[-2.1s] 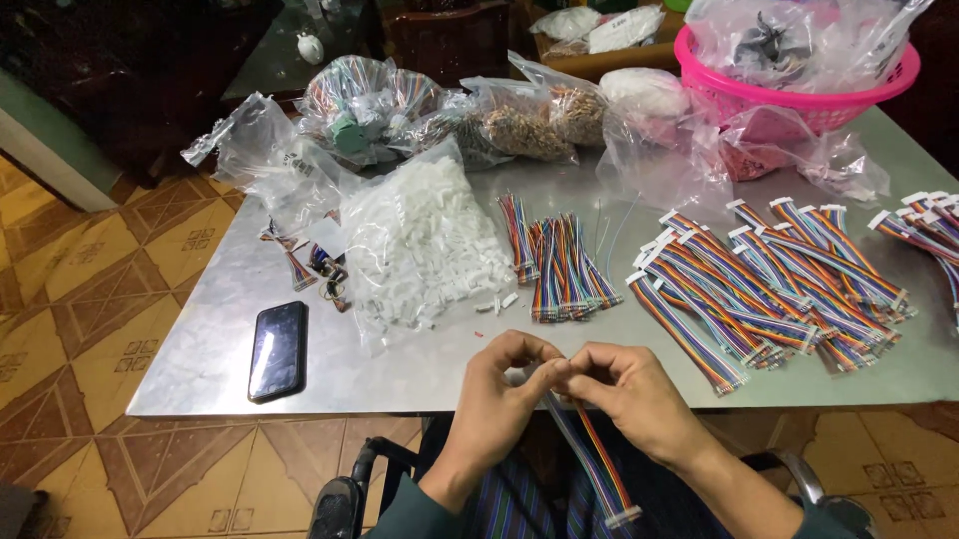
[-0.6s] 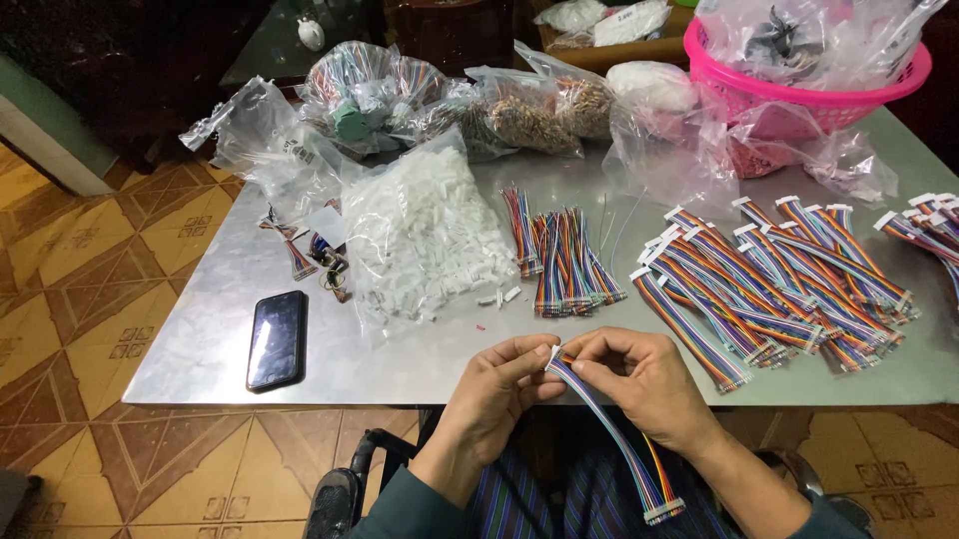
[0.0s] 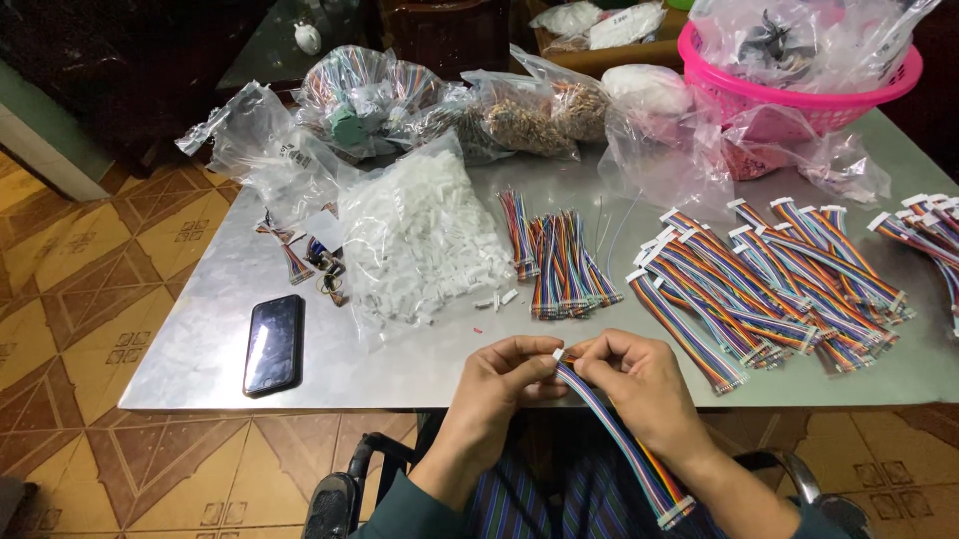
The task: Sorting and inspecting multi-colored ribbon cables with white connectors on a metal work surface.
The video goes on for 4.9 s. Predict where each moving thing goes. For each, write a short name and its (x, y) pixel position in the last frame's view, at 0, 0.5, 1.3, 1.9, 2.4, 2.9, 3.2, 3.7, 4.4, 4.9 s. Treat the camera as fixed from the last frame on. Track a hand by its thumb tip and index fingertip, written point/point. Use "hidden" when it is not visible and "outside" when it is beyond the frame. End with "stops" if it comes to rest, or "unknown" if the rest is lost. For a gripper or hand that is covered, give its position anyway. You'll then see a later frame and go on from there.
rainbow ribbon cable: (626, 440) (619, 446) (587, 389) (662, 308) (675, 311) (680, 302) (684, 301) (684, 327) stops
rainbow ribbon cable: hidden hidden hidden hidden hidden (517, 241) (514, 283) (544, 320) (556, 343) (570, 350)
left hand: (558, 360)/(560, 349) (561, 360)/(563, 349) (555, 357)/(558, 346) (569, 318)/(547, 282) (535, 280)/(543, 264) (526, 230)/(537, 220) (504, 308)/(519, 287) (556, 376)/(533, 328) (561, 388)/(533, 318) (563, 408)/(537, 322)
right hand: (576, 364)/(578, 376) (578, 364)/(580, 381) (569, 360)/(572, 375) (649, 330)/(643, 305) (658, 331)/(669, 289) (675, 318)/(676, 289) (680, 315)/(679, 285) (554, 374)/(549, 365) (567, 367)/(561, 358) (546, 384)/(564, 403)

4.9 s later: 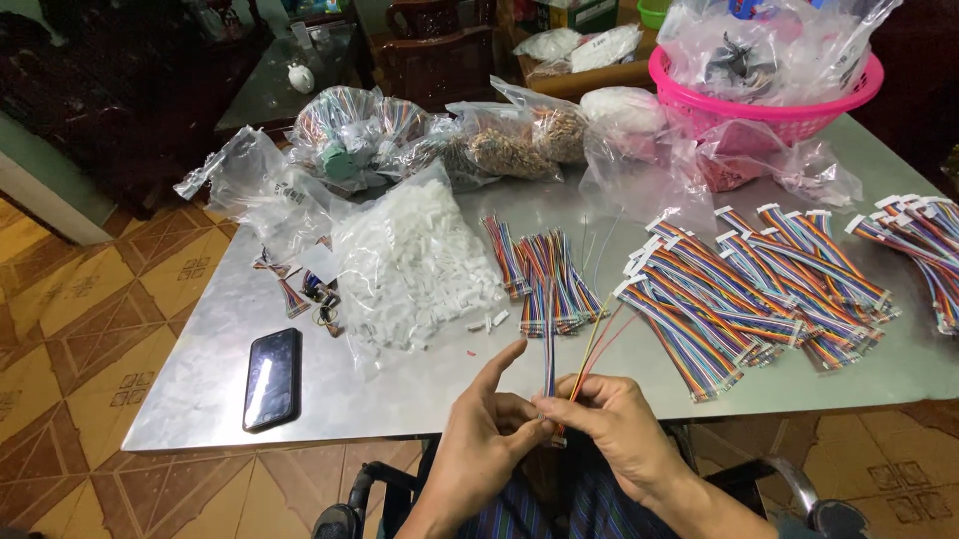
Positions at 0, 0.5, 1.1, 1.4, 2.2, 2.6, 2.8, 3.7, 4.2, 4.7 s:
rainbow ribbon cable: (557, 367) (574, 398) (576, 437) (573, 447) (591, 462) (601, 416) (600, 416) (573, 380) stops
small white connector: (475, 328) (475, 328) (475, 328) (475, 328) (475, 328) (475, 328) (486, 336) (536, 370) (538, 373) (543, 374)
left hand: (553, 425)/(525, 341) (563, 464)/(543, 373) (556, 405)/(549, 387) (552, 388)/(545, 401) (548, 383)/(544, 396) (536, 359)/(528, 352) (475, 328)/(474, 324) (531, 366)/(536, 360) (534, 368)/(541, 360) (540, 371)/(545, 366)
right hand: (536, 402)/(554, 419) (562, 374)/(573, 376) (551, 393)/(568, 407) (552, 407)/(550, 415) (546, 409)/(567, 422) (558, 379)/(559, 381) (558, 378)/(565, 389) (559, 382)/(559, 394) (556, 385)/(557, 397) (562, 385)/(582, 405)

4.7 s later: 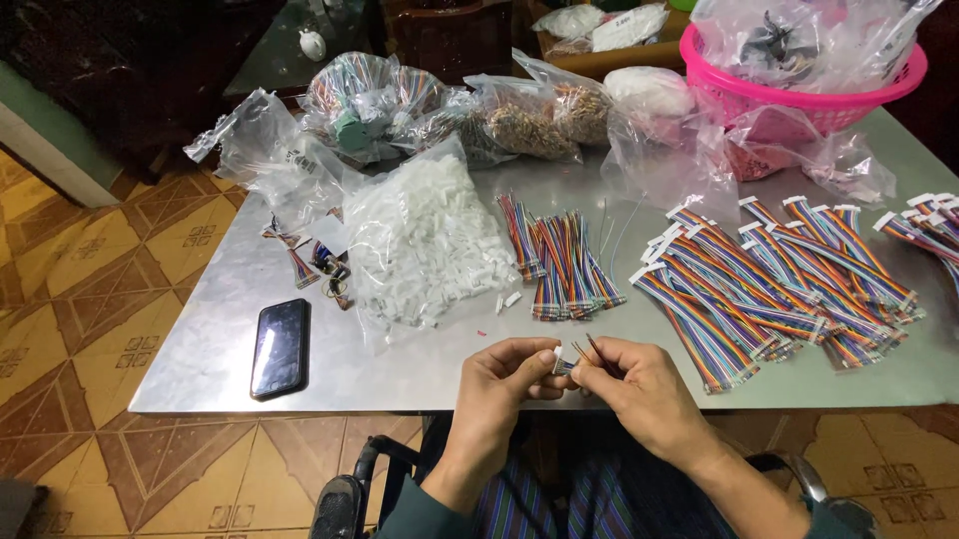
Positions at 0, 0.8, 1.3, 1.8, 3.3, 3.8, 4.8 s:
rainbow ribbon cable: (587, 365) (593, 370) (591, 364) (592, 366) (569, 360) (590, 404) (614, 446)
small white connector: (557, 358) (558, 359) (560, 359) (562, 358) (544, 273) (580, 317) hidden
left hand: (555, 354)/(559, 349) (552, 363)/(560, 349) (560, 366)/(563, 351) (560, 365)/(565, 351) (599, 420)/(595, 430) (612, 470)/(559, 481) (583, 367)/(571, 372)
right hand: (575, 369)/(595, 390) (575, 369)/(580, 380) (575, 365)/(581, 387) (575, 375)/(590, 393) (573, 387)/(577, 393) (593, 343)/(598, 354) (577, 384)/(594, 401)

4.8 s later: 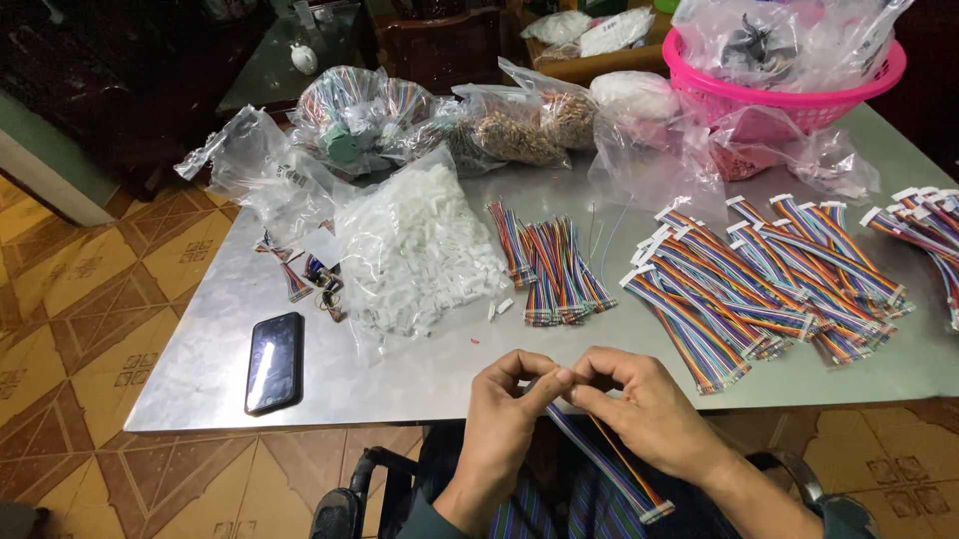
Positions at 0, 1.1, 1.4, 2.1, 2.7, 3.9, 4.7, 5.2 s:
rainbow ribbon cable: (605, 449) (618, 451) (619, 448) (626, 446) (626, 447) (587, 389) (672, 308) (677, 307)
small white connector: hidden (553, 365) (555, 364) (563, 360) (563, 361) (564, 361) (633, 278) (635, 278)
left hand: (572, 371)/(561, 377) (547, 358)/(551, 353) (549, 360)/(553, 353) (558, 365)/(560, 352) (561, 368)/(561, 355) (560, 362)/(560, 351) (609, 304)/(551, 288) (551, 242)/(539, 249)
right hand: (567, 389)/(584, 405) (576, 373)/(580, 387) (575, 369)/(579, 385) (582, 369)/(588, 386) (581, 372)/(590, 389) (575, 366)/(574, 382) (649, 340)/(664, 295) (656, 337)/(667, 298)

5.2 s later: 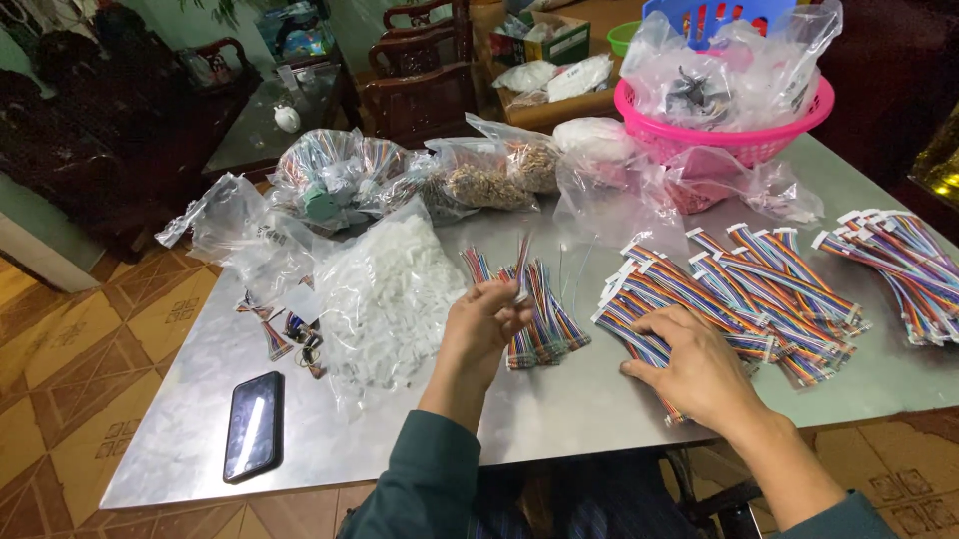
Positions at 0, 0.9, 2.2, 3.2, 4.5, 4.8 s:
rainbow ribbon cable: (521, 273) (536, 375) (561, 407) (561, 485) (599, 439) (598, 438)
left hand: (516, 285)/(505, 292) (548, 424)/(550, 428) (550, 465)/(549, 480) (540, 418)/(533, 424) (478, 367)/(457, 358) (452, 357)/(447, 361)
right hand: (626, 369)/(633, 330) (546, 406)/(542, 413) (542, 421)/(547, 420) (528, 441)/(532, 450) (557, 399)/(555, 402) (554, 399)/(554, 406)

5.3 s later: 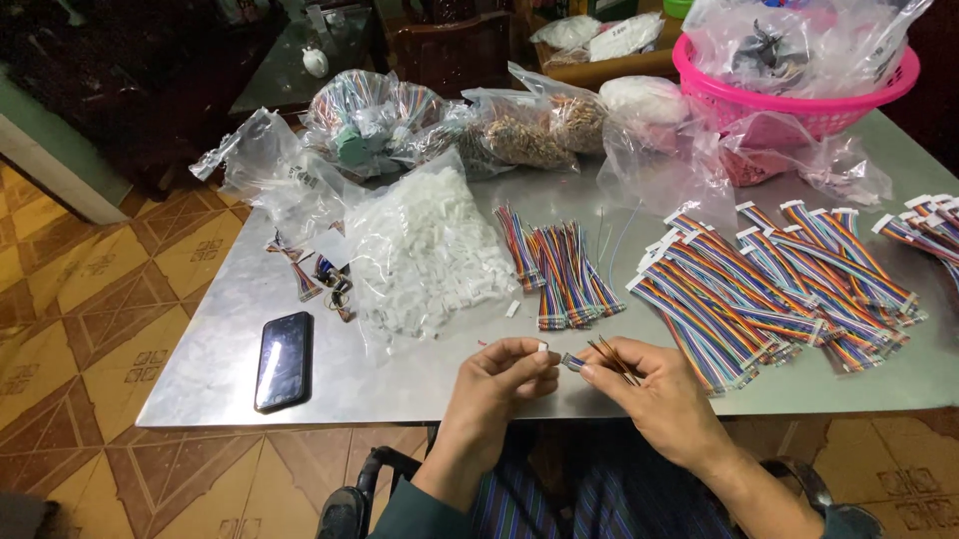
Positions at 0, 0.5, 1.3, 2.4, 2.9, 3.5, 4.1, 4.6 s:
small white connector: (542, 349) (554, 355) (563, 366) (566, 364) stops
left hand: (545, 356)/(542, 351) (550, 351)/(557, 345) (561, 364)/(565, 355) (566, 371)/(571, 353) (568, 369)/(572, 354) (568, 364)/(572, 385) (563, 363)/(555, 386) (564, 355)/(560, 381)
right hand: (585, 369)/(578, 371) (580, 374)/(580, 385) (585, 375)/(599, 398) (581, 373)/(584, 394) (576, 380)/(585, 395) (579, 380)/(569, 387) (576, 377)/(565, 383) (570, 381)/(569, 395)

